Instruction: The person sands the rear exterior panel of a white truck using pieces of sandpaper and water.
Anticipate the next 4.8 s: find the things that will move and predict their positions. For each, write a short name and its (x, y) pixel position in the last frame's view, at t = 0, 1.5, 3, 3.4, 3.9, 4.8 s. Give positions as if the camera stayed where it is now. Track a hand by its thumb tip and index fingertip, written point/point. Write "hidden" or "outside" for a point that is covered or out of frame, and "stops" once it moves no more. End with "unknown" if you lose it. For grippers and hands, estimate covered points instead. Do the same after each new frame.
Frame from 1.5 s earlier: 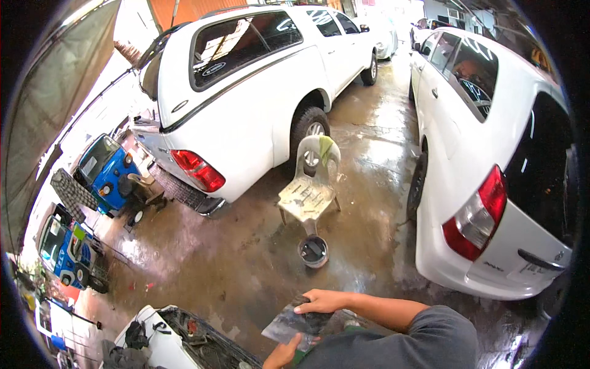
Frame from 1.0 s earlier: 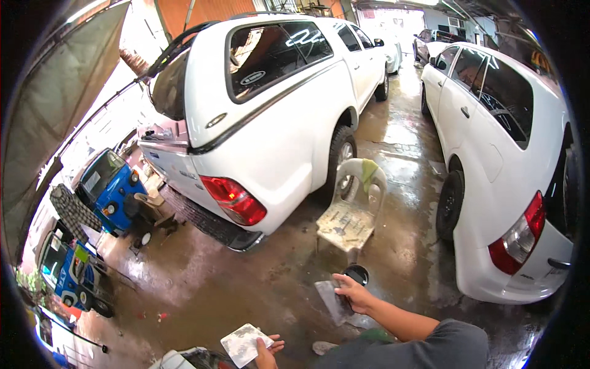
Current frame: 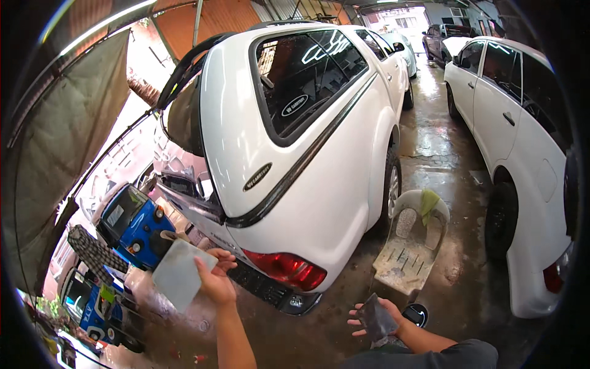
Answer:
dark gray sandpaper sheet: (377, 318) (280, 191) (318, 176) (361, 269) (344, 278) (271, 186)
light gray sandpaper sheet: (183, 274) (188, 97) hidden hidden hidden (185, 107)
left hand: (193, 258)/(212, 246) (205, 98)/(196, 100) unknown
right hand: (379, 297)/(358, 307) (273, 199)/(261, 186) (325, 181)/(308, 169) (362, 264)/(363, 259) (344, 273)/(346, 267) (274, 195)/(258, 177)

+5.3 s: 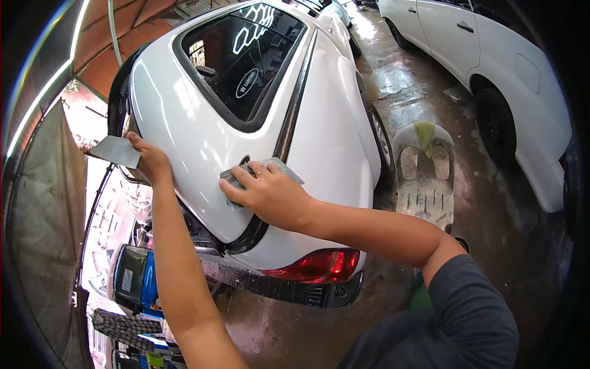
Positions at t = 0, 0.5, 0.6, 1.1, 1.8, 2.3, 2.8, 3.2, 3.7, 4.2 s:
dark gray sandpaper sheet: (258, 180) (258, 183) (257, 184) (258, 182) (259, 181) (256, 176) (258, 173) (253, 165) (249, 161) (253, 167)
light gray sandpaper sheet: (116, 151) (118, 151) (118, 151) (117, 150) (119, 149) (118, 151) (119, 151) (119, 162) (125, 179) (125, 183)
left hand: (131, 132)/(131, 135) (132, 133)/(133, 132) (132, 132)/(134, 132) (133, 132)/(134, 134) (134, 131)/(136, 131) (133, 132)/(135, 134) (132, 134)/(135, 135) (134, 142)/(131, 148) (138, 158)/(137, 164) (138, 162)/(138, 165)
right hand: (250, 194)/(227, 181) (250, 194)/(228, 181) (248, 194)/(227, 180) (247, 193)/(226, 178) (245, 193)/(228, 176) (247, 185)/(225, 172) (250, 183)/(227, 173) (247, 184)/(225, 174) (244, 177)/(220, 170) (246, 187)/(225, 177)

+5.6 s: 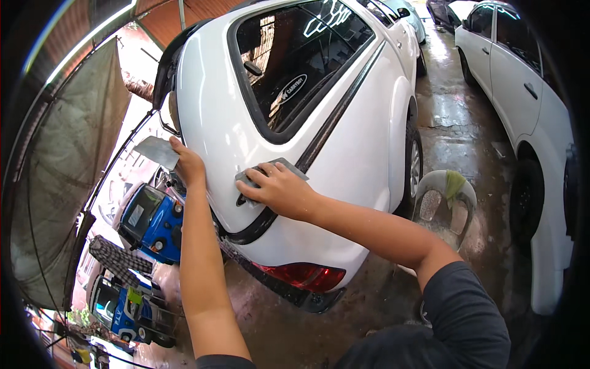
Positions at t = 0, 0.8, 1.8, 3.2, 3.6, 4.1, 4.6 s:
dark gray sandpaper sheet: (270, 178) (271, 175) (268, 172) (267, 174) (264, 167) (266, 173) (264, 172)
right hand: (258, 193)/(242, 183) (262, 191)/(243, 183) (261, 188)/(242, 181) (257, 185)/(242, 173) (256, 180)/(239, 167) (253, 185)/(237, 175) (252, 185)/(233, 175)

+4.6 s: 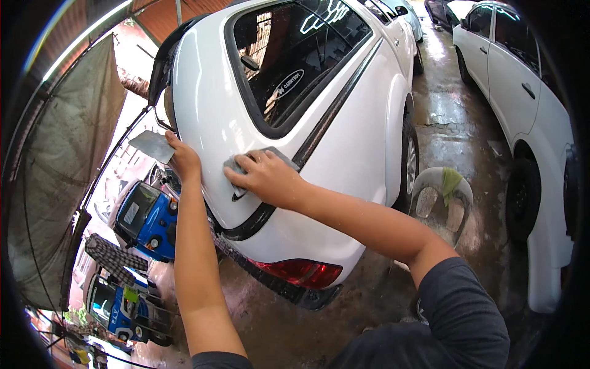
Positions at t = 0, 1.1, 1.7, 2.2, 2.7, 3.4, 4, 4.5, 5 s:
dark gray sandpaper sheet: (260, 166) (262, 161) (256, 157) (264, 173) (263, 174) (269, 162) (265, 162) (258, 164) (361, 255)
right hand: (247, 180)/(229, 170) (251, 174)/(233, 162) (247, 170)/(229, 158) (254, 186)/(234, 178) (253, 188)/(234, 179) (262, 181)/(241, 177) (260, 181)/(238, 179) (249, 172)/(228, 165) (355, 265)/(345, 252)

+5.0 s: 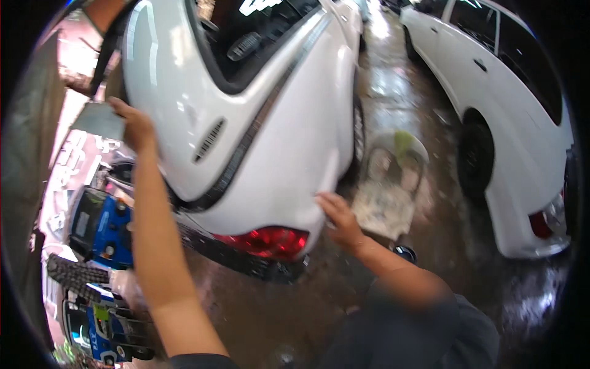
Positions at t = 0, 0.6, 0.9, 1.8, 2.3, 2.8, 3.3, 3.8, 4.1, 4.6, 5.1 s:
dark gray sandpaper sheet: (332, 214) (413, 269) (433, 251) (399, 236) (379, 225) (357, 240) (356, 238) (356, 240) (359, 240) (418, 235) (428, 239)
light gray sandpaper sheet: (100, 121) (313, 304) (363, 277) (372, 222) (356, 212) (341, 234) (339, 231) (340, 233) (338, 231) (390, 238) (396, 237)
left hand: (114, 110)/(104, 106) (328, 293)/(323, 273) (379, 276)/(385, 273) (365, 270)/(362, 264) (290, 251)/(296, 243) (228, 189)/(184, 169) (213, 146)/(182, 123) (214, 160)/(185, 129) (244, 191)/(219, 163) (371, 251)/(360, 242) (382, 253)/(371, 246)
right hand: (326, 226)/(315, 213) (413, 269)/(411, 263) (434, 248)/(428, 242) (403, 227)/(395, 223) (383, 217)/(378, 213) (356, 234)/(353, 231) (355, 232)/(351, 228) (356, 234)/(353, 232) (358, 233)/(354, 231) (415, 228)/(409, 226) (426, 235)/(419, 231)

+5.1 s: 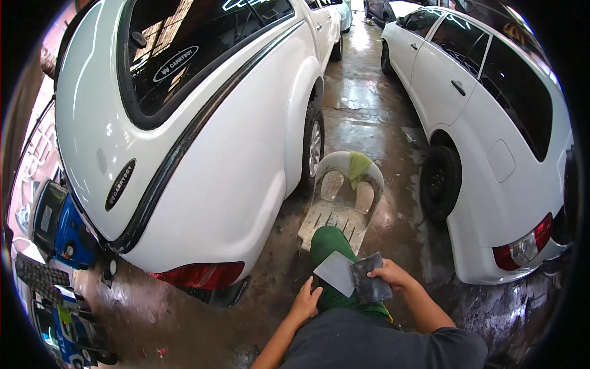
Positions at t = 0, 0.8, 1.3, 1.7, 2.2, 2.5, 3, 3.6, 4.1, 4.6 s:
dark gray sandpaper sheet: (372, 279) (225, 259) (74, 183) (75, 178) (71, 181) (76, 182) stops
left hand: (320, 288)/(311, 278) (229, 268)/(221, 249) (94, 194)/(103, 172) (94, 196)/(105, 178) (92, 198)/(102, 180) (97, 195)/(106, 173) (97, 194)/(107, 172) (95, 194)/(105, 173) stops
right hand: (369, 276)/(363, 269) (290, 279)/(266, 248) (302, 226)/(306, 219) stops

